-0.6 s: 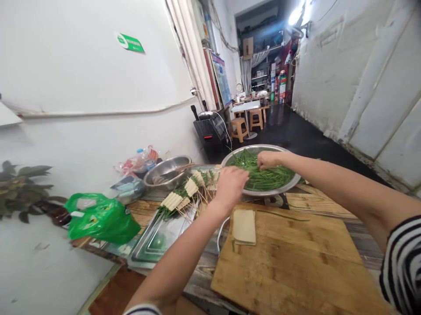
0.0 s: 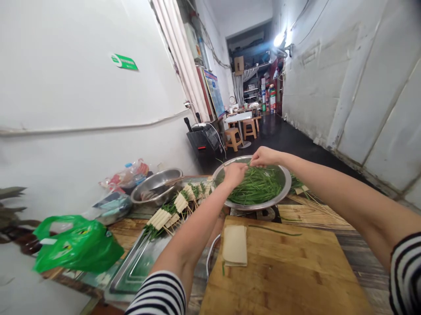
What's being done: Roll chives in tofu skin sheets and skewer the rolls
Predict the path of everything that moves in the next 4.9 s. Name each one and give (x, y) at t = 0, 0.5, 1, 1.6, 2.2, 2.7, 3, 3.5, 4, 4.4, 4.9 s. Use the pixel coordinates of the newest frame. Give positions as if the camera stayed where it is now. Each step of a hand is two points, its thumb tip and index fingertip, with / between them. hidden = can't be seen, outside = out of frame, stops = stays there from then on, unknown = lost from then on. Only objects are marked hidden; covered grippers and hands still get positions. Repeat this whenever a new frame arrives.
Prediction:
bunch of green chives: (249, 167) (254, 172) (257, 170) (255, 176) (253, 174) (256, 171) (252, 188) (251, 231) (220, 245) (199, 255) (193, 266)
pale tofu skin sheet: (235, 244) (235, 244) (235, 244) (235, 244) (235, 244) (235, 244) (235, 244) (235, 244) (235, 244) (233, 239) (262, 219)
left hand: (247, 167)/(249, 173) (252, 170)/(256, 172) (258, 165)/(261, 170) (261, 176)/(256, 180) (249, 173)/(250, 179) (254, 168)/(261, 171) (253, 171)/(253, 180) (267, 220)/(267, 230) (227, 266)/(225, 272) (199, 263)/(206, 265) (197, 266)/(204, 266)
right hand: (250, 167)/(253, 168) (248, 166)/(253, 167) (253, 163)/(255, 164) (259, 179)/(258, 177) (260, 168)/(264, 174) (256, 179)/(254, 180) (259, 190)/(259, 187) (261, 222)/(258, 222) (226, 260)/(222, 253) (235, 257)/(237, 259) (262, 211)/(264, 214)

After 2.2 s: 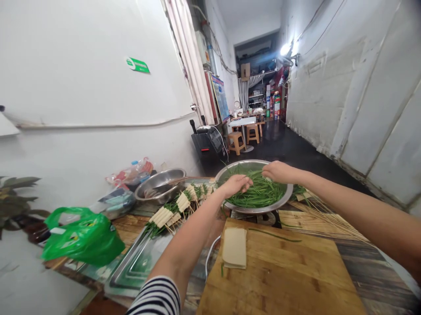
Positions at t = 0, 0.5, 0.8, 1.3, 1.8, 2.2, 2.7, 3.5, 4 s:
bunch of green chives: (255, 178) (258, 176) (254, 191) (252, 232) (221, 245) (200, 254) (194, 264) (291, 310) (287, 312)
pale tofu skin sheet: (235, 247) (235, 247) (235, 247) (235, 247) (235, 247) (232, 242) (262, 223) (284, 297) (283, 297)
left hand: (251, 177)/(252, 183) (257, 172)/(264, 176) (256, 175)/(255, 183) (268, 223)/(267, 233) (227, 265)/(225, 272) (200, 261)/(206, 265) (198, 264)/(204, 266) (280, 301)/(289, 307) (279, 308)/(293, 314)
right hand: (263, 173)/(266, 178) (259, 183)/(256, 184) (261, 194)/(261, 191) (262, 224)/(259, 225) (226, 259)/(222, 253) (235, 259)/(236, 261) (264, 214)/(265, 218) outside/(285, 307) outside

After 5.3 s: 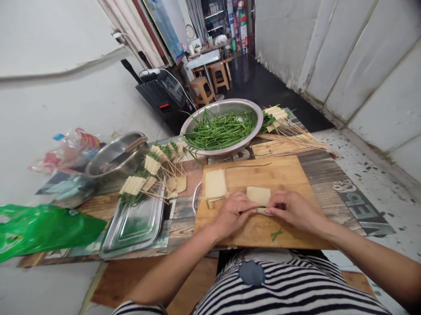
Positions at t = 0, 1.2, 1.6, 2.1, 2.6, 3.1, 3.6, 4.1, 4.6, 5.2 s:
pale tofu skin sheet: (259, 199) (257, 198) (258, 197) (257, 196) (258, 196) (255, 195) (259, 195) (259, 192) (260, 191) (262, 189)
left hand: (258, 211)/(261, 210) (255, 214)/(258, 210) (258, 209)/(257, 210) (257, 209)/(257, 207) (258, 207)/(256, 209) (256, 207)/(259, 203) (258, 203)/(256, 209) (259, 200)/(256, 204) (261, 197)/(261, 196) (260, 192)/(260, 190)
right hand: (266, 209)/(271, 216) (258, 205)/(267, 214) (262, 210)/(259, 209) (261, 204)/(266, 214) (264, 209)/(263, 212) (259, 203)/(266, 211) (267, 206)/(264, 208) (265, 203)/(261, 206) (264, 192)/(263, 199) (270, 178)/(272, 184)

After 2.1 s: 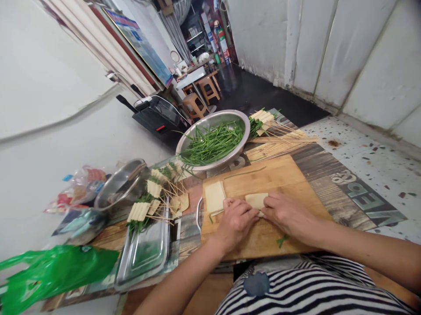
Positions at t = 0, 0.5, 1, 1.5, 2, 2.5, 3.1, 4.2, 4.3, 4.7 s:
pale tofu skin sheet: (257, 203) (257, 203) (255, 201) (258, 201) (257, 198) (259, 197) (260, 195) stops
left hand: (259, 217)/(259, 214) (259, 214)/(258, 216) (257, 215)/(259, 210) (258, 210)/(257, 216) (259, 207)/(257, 210) (260, 203)/(261, 202) (259, 198)/(259, 195) (259, 196)/(258, 198) stops
right hand: (261, 210)/(268, 219) (264, 216)/(265, 218) (260, 210)/(269, 216) (267, 212)/(266, 213) (265, 209)/(263, 212) (262, 198)/(263, 204) (266, 182)/(270, 187) unknown

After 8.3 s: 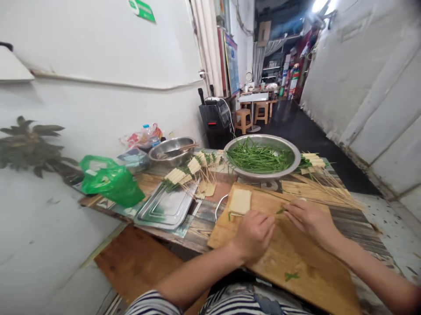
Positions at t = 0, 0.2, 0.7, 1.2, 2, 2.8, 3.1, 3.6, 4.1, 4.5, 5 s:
pale tofu skin sheet: (240, 201) (240, 201) (240, 201) (238, 198) (248, 187) (266, 232) stops
bunch of green chives: hidden hidden hidden hidden hidden hidden hidden hidden (264, 148) (269, 143) (269, 140)
left hand: (270, 223)/(274, 222) (233, 226)/(239, 224) (228, 230)/(235, 227) (227, 232)/(234, 228) (231, 224)/(236, 218) (263, 259)/(267, 243) (257, 247)/(260, 237) (257, 242)/(261, 237) (257, 149)/(257, 150) (266, 143)/(266, 149) (262, 137)/(262, 142)
right hand: (283, 211)/(279, 216) (245, 214)/(245, 214) (240, 209)/(242, 213) (237, 208)/(240, 211) (253, 180)/(254, 184) (277, 167)/(276, 171) (265, 167)/(264, 166) (265, 163)/(264, 165) (268, 148)/(268, 152) (273, 142)/(273, 145) (271, 142)/(278, 143)

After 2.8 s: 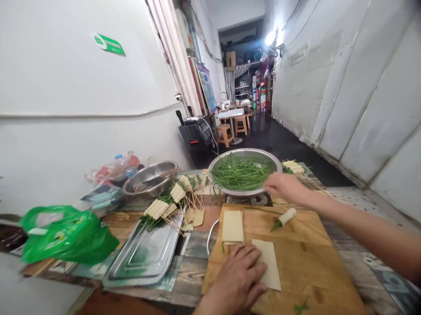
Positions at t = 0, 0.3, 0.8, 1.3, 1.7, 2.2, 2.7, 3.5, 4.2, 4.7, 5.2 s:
bunch of green chives: hidden hidden hidden (247, 164) (251, 159) (249, 156) (252, 158) (255, 160) (250, 159) (247, 163) (255, 176)
left hand: (268, 295)/(269, 273) (259, 280)/(260, 266) (257, 274)/(261, 266) (240, 167)/(240, 168) (247, 160)/(249, 165) (243, 154)/(244, 159) unknown
right hand: (262, 183)/(262, 186) (252, 182)/(251, 181) (251, 178)/(251, 179) (250, 163)/(251, 167) (254, 158)/(255, 160) (252, 159)/(259, 158) unknown

